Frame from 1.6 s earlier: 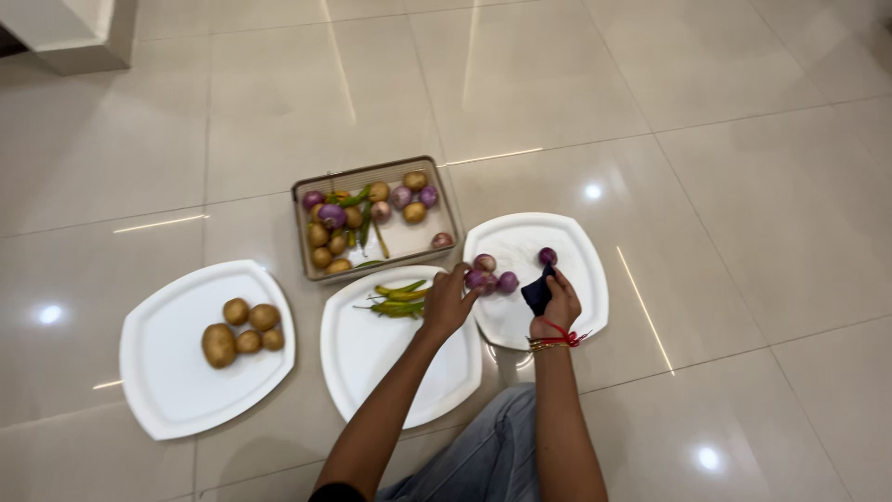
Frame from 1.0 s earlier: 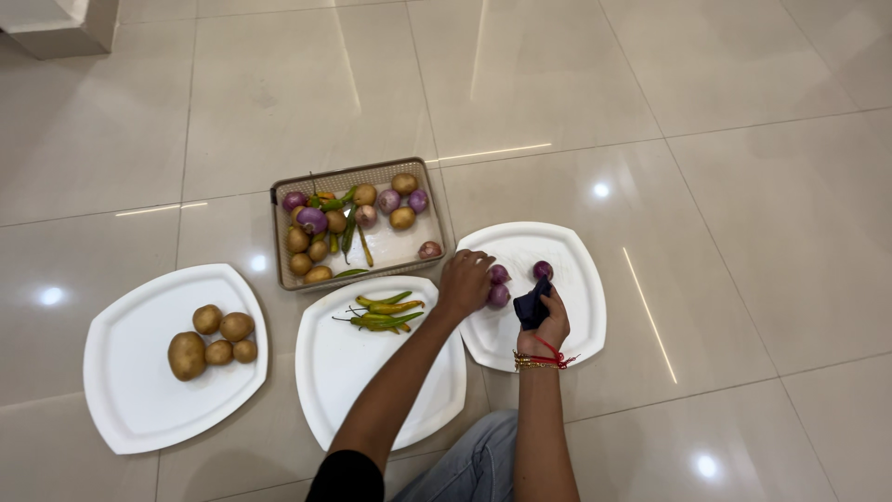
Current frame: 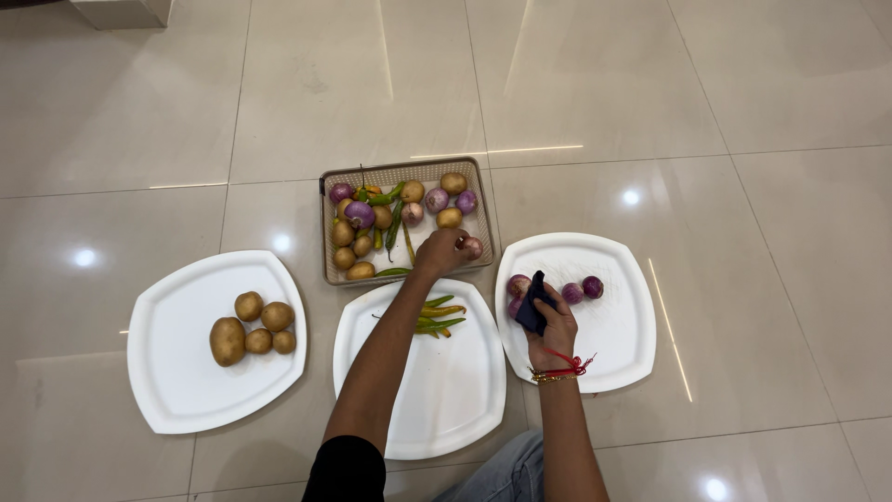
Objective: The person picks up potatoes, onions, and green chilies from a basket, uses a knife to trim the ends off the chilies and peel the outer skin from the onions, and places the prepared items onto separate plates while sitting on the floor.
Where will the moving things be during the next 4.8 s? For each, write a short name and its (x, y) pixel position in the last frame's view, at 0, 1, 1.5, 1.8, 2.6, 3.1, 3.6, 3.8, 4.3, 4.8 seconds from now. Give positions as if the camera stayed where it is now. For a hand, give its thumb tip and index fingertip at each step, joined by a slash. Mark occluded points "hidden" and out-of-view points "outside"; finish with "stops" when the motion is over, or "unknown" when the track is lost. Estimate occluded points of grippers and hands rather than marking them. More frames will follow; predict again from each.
dark navy cloth: (532, 304) (524, 296) (418, 344) (388, 377) (370, 404) (369, 405) (372, 400) (376, 402) (373, 401) (379, 393)
light purple onion: (466, 202) (470, 226) (398, 315) (344, 381) (340, 406) (341, 394) (339, 399) (344, 399) (342, 395) (350, 397)
left hand: (478, 255)/(467, 243) (476, 232)/(472, 217) (394, 331)/(403, 313) (346, 380)/(356, 357) (342, 402)/(359, 379) (350, 392)/(357, 367) (355, 398)/(354, 371) (358, 401)/(356, 372) (366, 400)/(349, 369) (375, 408)/(350, 374)
right hand: (538, 302)/(542, 286) (526, 293)/(531, 271) (417, 340)/(406, 321) (392, 368)/(380, 352) (372, 392)/(360, 378) (373, 398)/(359, 385) (379, 397)/(363, 386) (380, 395)/(368, 383) (374, 398)/(362, 381) (383, 390)/(366, 378)

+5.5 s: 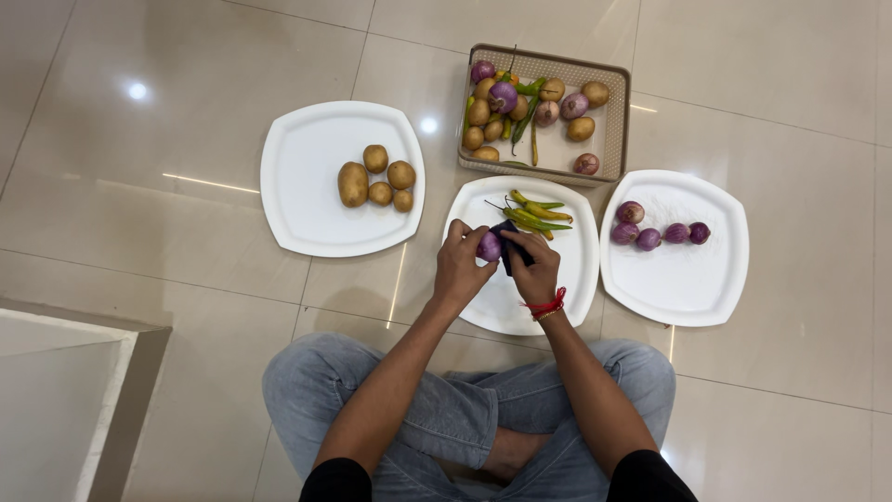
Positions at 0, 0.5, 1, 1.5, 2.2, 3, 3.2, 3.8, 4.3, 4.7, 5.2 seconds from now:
left hand: (492, 262)/(486, 230) (493, 260)/(487, 227) (496, 258)/(489, 224) (500, 258)/(490, 221) (508, 254)/(497, 226) (508, 253)/(500, 225) (500, 244)/(491, 216) stops

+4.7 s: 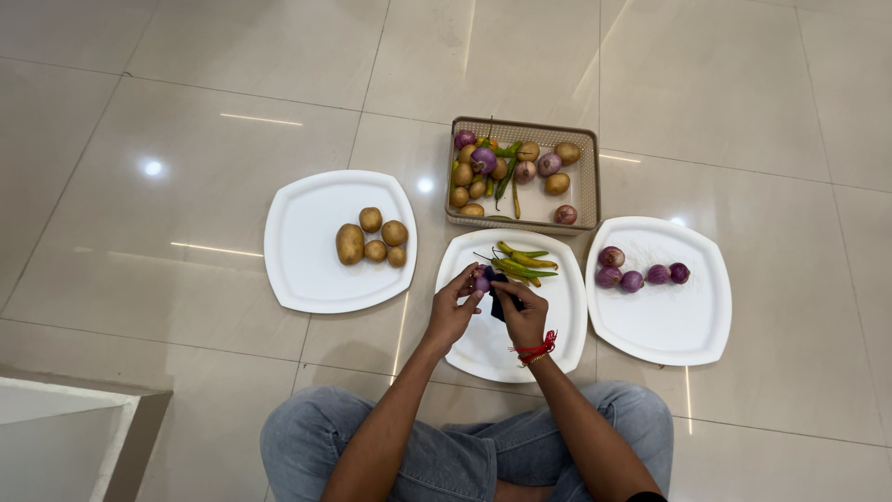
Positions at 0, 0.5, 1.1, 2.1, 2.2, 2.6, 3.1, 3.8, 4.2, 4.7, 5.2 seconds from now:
dark navy cloth: (499, 294) (499, 294) (508, 293) (496, 310) (503, 308) (506, 300) (509, 307) (512, 308) (515, 307) (514, 310) (508, 314)
light purple onion: (481, 280) (479, 284) (489, 287) (478, 293) (485, 293) (488, 293) (487, 290) (491, 293) (493, 297) (491, 298) (484, 292)
left hand: (484, 294)/(477, 262) (486, 292)/(477, 267) (494, 294)/(488, 270) (486, 301)/(485, 276) (489, 303)/(488, 276) (491, 299)/(488, 272) (490, 300)/(489, 271) (495, 305)/(493, 276) (498, 308)/(493, 281) stops
right hand: (498, 291)/(495, 282) (496, 291)/(493, 277) (503, 284)/(501, 275) (506, 304)/(503, 288) (515, 299)/(509, 282) (512, 290)/(509, 274) (509, 294)/(504, 282) (512, 298)/(511, 282) (516, 299)/(517, 286) (512, 304)/(509, 290) (506, 309)/(504, 297)

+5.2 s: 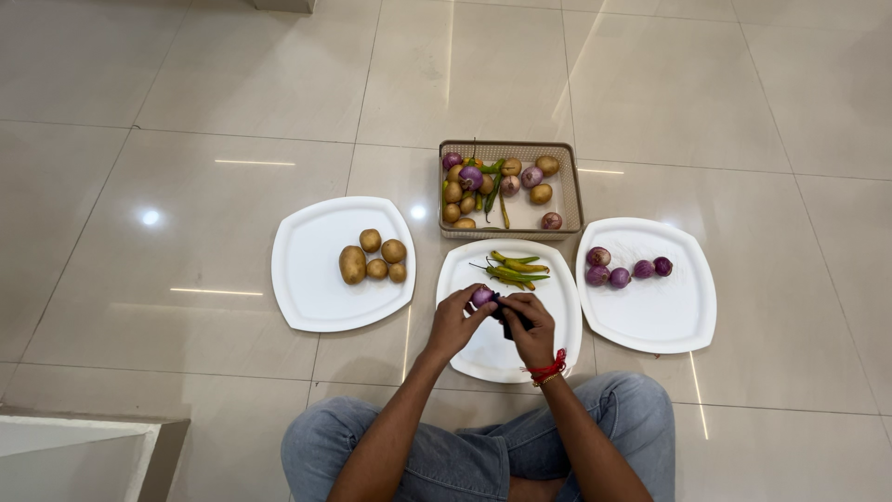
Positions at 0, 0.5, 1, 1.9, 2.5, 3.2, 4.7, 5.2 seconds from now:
dark navy cloth: (507, 317) (509, 318) (511, 319) (521, 348) (553, 359) (516, 339) (523, 338) (530, 348)
light purple onion: (482, 297) (483, 303) (488, 308) (499, 338) (531, 346) (501, 321) (506, 325) (513, 339)
left hand: (496, 307)/(487, 291) (500, 315)/(485, 301) (501, 322)/(489, 304) (505, 344)/(493, 325) (538, 352)/(523, 322) (506, 326)/(503, 301) (516, 335)/(509, 306) (520, 348)/(513, 320)
right hand: (505, 311)/(501, 300) (504, 310)/(499, 302) (508, 311)/(504, 300) (524, 342)/(525, 326) (557, 368)/(559, 338) (523, 340)/(522, 326) (530, 339)/(530, 323) (538, 347)/(538, 329)

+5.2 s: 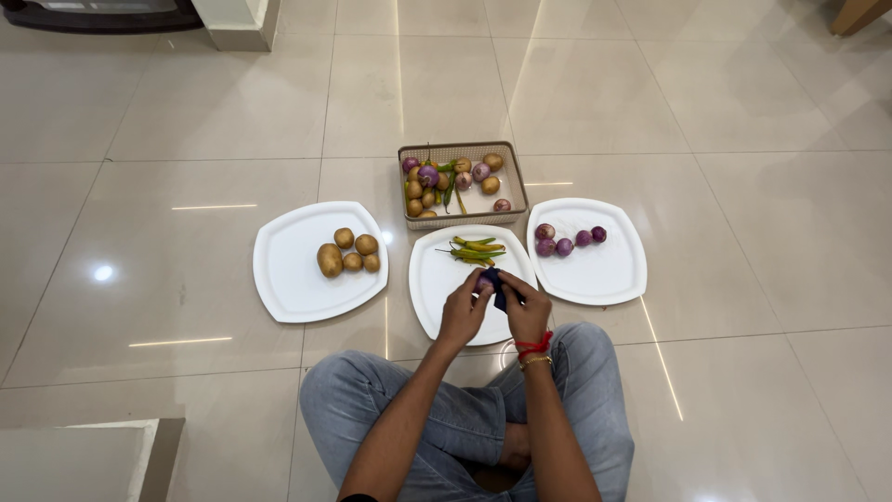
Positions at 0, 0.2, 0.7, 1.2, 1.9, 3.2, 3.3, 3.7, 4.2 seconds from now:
dark navy cloth: (498, 287) (494, 288) (521, 293) (507, 302) (507, 303) (511, 304) (514, 305) (510, 307) (500, 312)
light purple onion: (484, 282) (480, 282) (509, 296) (492, 298) (492, 299) (500, 306) (504, 308) (496, 303) (485, 300)
left hand: (490, 287)/(482, 268) (489, 286)/(482, 266) (510, 300)/(499, 282) (501, 300)/(490, 280) (499, 304)/(485, 280) (505, 311)/(490, 287) (508, 315)/(494, 290) (502, 314)/(486, 286) (497, 312)/(482, 285)
right hand: (504, 285)/(502, 271) (500, 289)/(498, 275) (526, 291)/(524, 279) (518, 303)/(514, 290) (516, 306)/(513, 293) (523, 300)/(518, 286) (522, 299)/(519, 290) (517, 303)/(515, 291) (506, 309)/(504, 298)

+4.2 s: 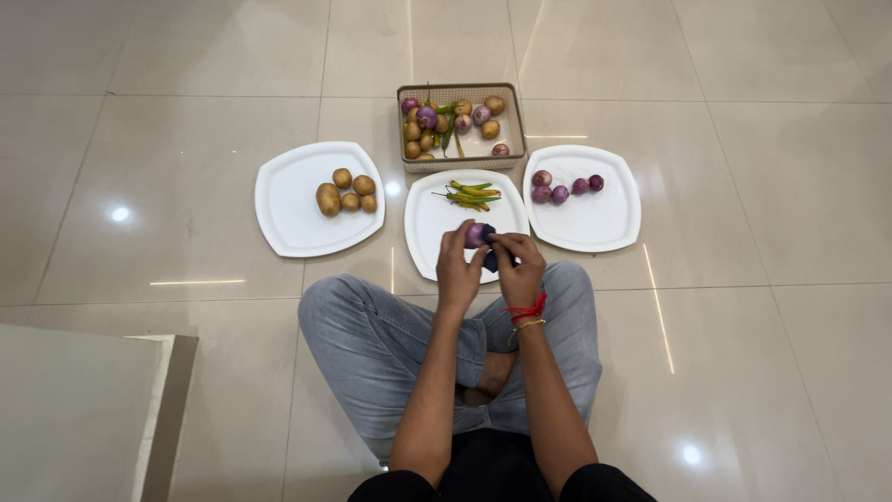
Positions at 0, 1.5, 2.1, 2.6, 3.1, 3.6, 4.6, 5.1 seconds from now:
dark navy cloth: (489, 247) (499, 247) (507, 249) (499, 252) (504, 248) (502, 248) (509, 252) (509, 243)
light purple onion: (475, 236) (486, 242) (494, 249) (483, 242) (492, 249) (488, 245) (492, 246) (491, 232)
left hand: (487, 248)/(473, 221) (492, 253)/(484, 227) (503, 264)/(490, 234) (497, 258)/(484, 228) (501, 262)/(489, 232) (501, 258)/(483, 230) (505, 260)/(488, 233) (499, 249)/(487, 222)

